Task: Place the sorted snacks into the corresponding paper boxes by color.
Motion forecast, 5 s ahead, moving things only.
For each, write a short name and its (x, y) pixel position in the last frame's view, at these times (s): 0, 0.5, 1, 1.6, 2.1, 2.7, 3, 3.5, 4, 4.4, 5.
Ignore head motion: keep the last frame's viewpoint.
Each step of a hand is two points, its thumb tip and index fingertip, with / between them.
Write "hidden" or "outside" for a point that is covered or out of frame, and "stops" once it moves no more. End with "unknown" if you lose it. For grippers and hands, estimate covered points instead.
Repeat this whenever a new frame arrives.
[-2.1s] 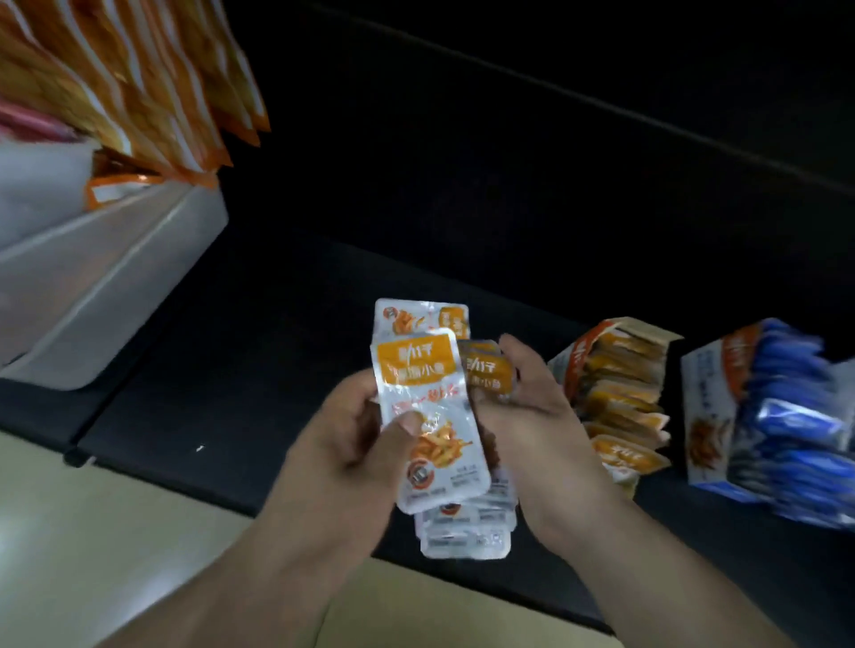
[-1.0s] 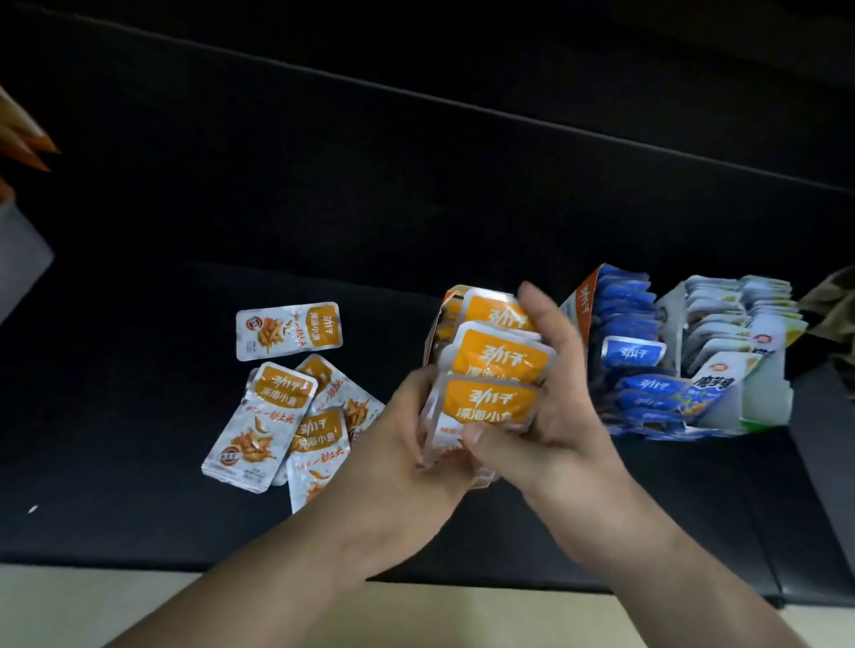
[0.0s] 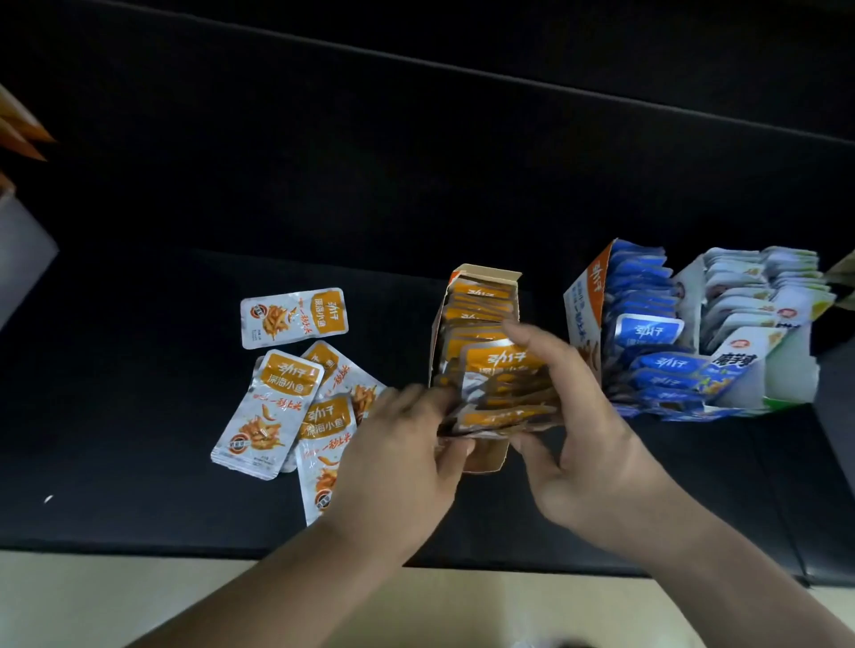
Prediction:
stack of orange and white snack packets: (501, 390) (471, 401) (485, 406) (477, 414) (485, 411) (489, 410) (486, 408) (506, 394) (504, 387) stops
orange paper display box: (476, 361) (476, 361) (476, 361) (476, 361) (476, 361) (476, 361) (482, 364) (499, 353) (476, 348) stops
small bunch of orange and white snack packets: (297, 425) (297, 425) (297, 425) (297, 425) (297, 425) (297, 425) (297, 425) (297, 425) (285, 420) (264, 425) (281, 434)
left hand: (471, 437)/(465, 398) (462, 450)/(431, 366) (462, 442)/(446, 361) (455, 456)/(451, 426) (471, 455)/(460, 353) (480, 457)/(441, 348) (473, 462)/(439, 367) (474, 456)/(449, 363) (334, 470)/(299, 395) (262, 486)/(240, 416) (291, 461)/(258, 407)
right hand: (515, 447)/(510, 330) (466, 453)/(503, 375) (469, 454)/(495, 387) (485, 470)/(519, 355) (487, 475)/(524, 375) (486, 466)/(527, 356) (488, 469)/(522, 352) (517, 456)/(561, 339) (329, 460)/(319, 405) (298, 451)/(323, 385) (317, 432)/(327, 386)

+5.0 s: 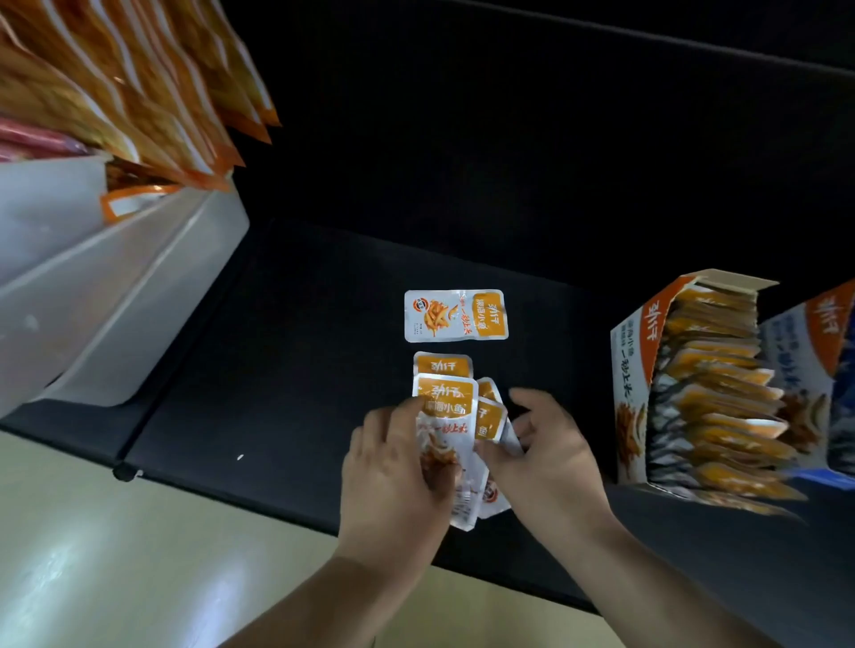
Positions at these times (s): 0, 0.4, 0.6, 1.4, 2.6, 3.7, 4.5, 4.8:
small bunch of orange and white snack packets: (454, 438) (503, 428) (558, 423) (545, 424) (536, 435) (599, 412) outside outside
orange and white snack packet: (456, 315) (456, 315) (456, 315) (456, 315) (431, 420) hidden hidden hidden
left hand: (454, 466)/(427, 405) (511, 484)/(509, 423) (432, 394)/(445, 357) (493, 424)/(495, 377) (429, 406)/(413, 408) (571, 451)/(575, 345) (834, 555)/outside (850, 500)/outside
right hand: (484, 442)/(495, 395) (505, 431)/(513, 389) (559, 407)/(587, 356) (554, 392)/(580, 343) (534, 418)/(559, 340) (572, 415)/(659, 272) outside outside

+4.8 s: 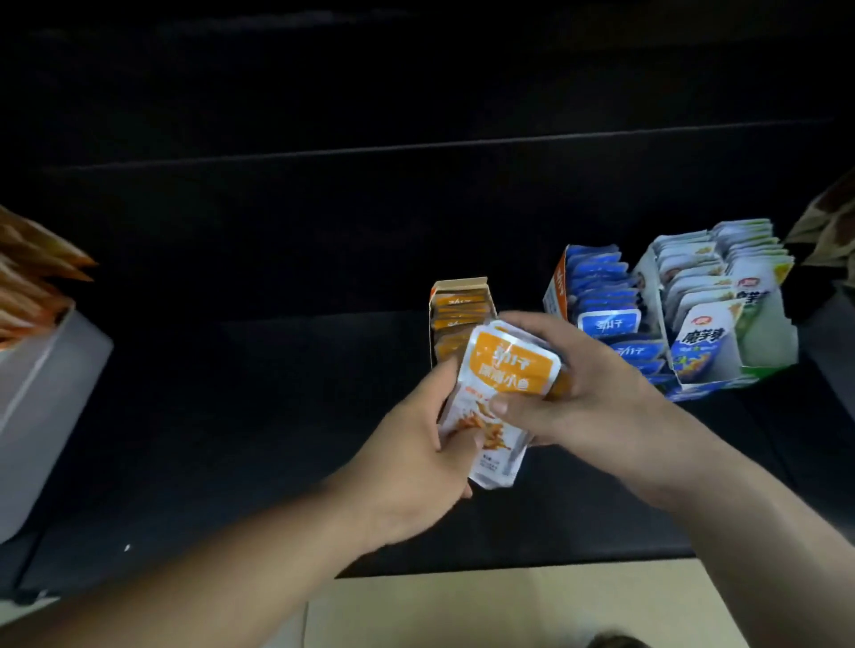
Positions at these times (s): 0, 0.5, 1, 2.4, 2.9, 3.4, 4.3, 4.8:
small bunch of orange and white snack packets: (497, 401) (497, 404) (471, 413) (514, 351) (505, 343) (481, 356) (465, 379) (467, 372)
left hand: (488, 422)/(498, 343) (497, 438)/(492, 337) (477, 441)/(483, 379) (479, 467)/(474, 424) (494, 465)/(481, 383) (484, 465)/(479, 410) (490, 463)/(454, 383) (492, 468)/(427, 359)
right hand: (492, 402)/(491, 314) (485, 417)/(505, 284) (473, 417)/(474, 339) (508, 373)/(528, 292) (504, 370)/(516, 290) (482, 375)/(487, 302) (475, 359)/(488, 311) (481, 375)/(503, 345)

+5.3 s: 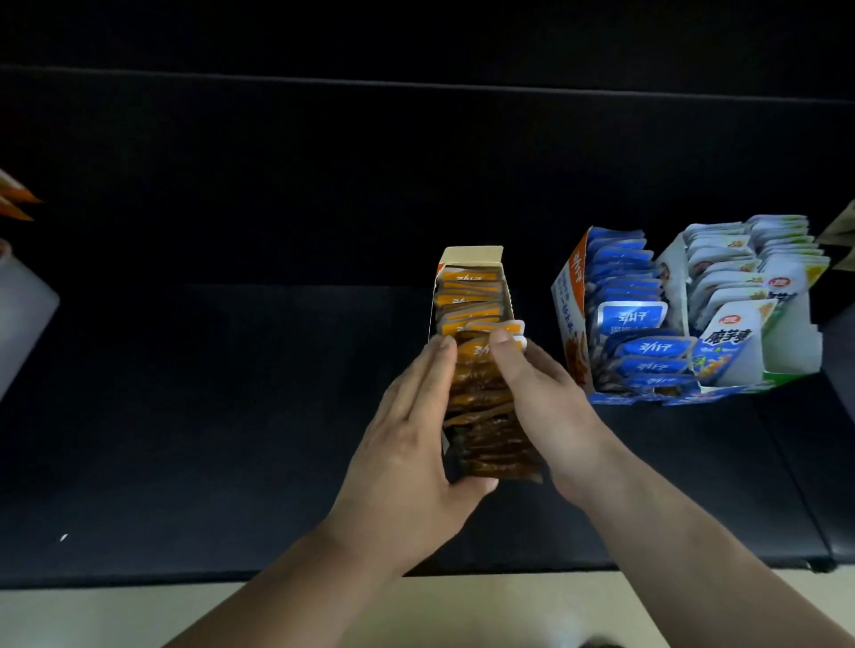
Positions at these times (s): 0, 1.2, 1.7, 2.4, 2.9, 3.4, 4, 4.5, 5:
orange paper display box: (476, 358) (479, 348) (476, 346) (477, 348) (473, 350) (476, 341) (520, 332) (559, 308) (556, 308)
small bunch of orange and white snack packets: (481, 361) (480, 361) (477, 363) (479, 364) (473, 363) (477, 357) (517, 347) (561, 318) (559, 318)
left hand: (500, 475)/(452, 339) (500, 455)/(429, 316) (496, 459)/(412, 335) (512, 469)/(445, 348) (501, 468)/(450, 360) (491, 439)/(443, 342) (513, 423)/(469, 324) (548, 377)/(519, 299) (541, 377)/(525, 326)
right hand: (498, 323)/(507, 323) (515, 359)/(521, 334) (526, 351)/(523, 322) (507, 372)/(524, 336) (485, 390)/(483, 390) (530, 442)/(499, 379) (544, 427)/(534, 396) (578, 391)/(562, 410) (582, 389)/(576, 416)

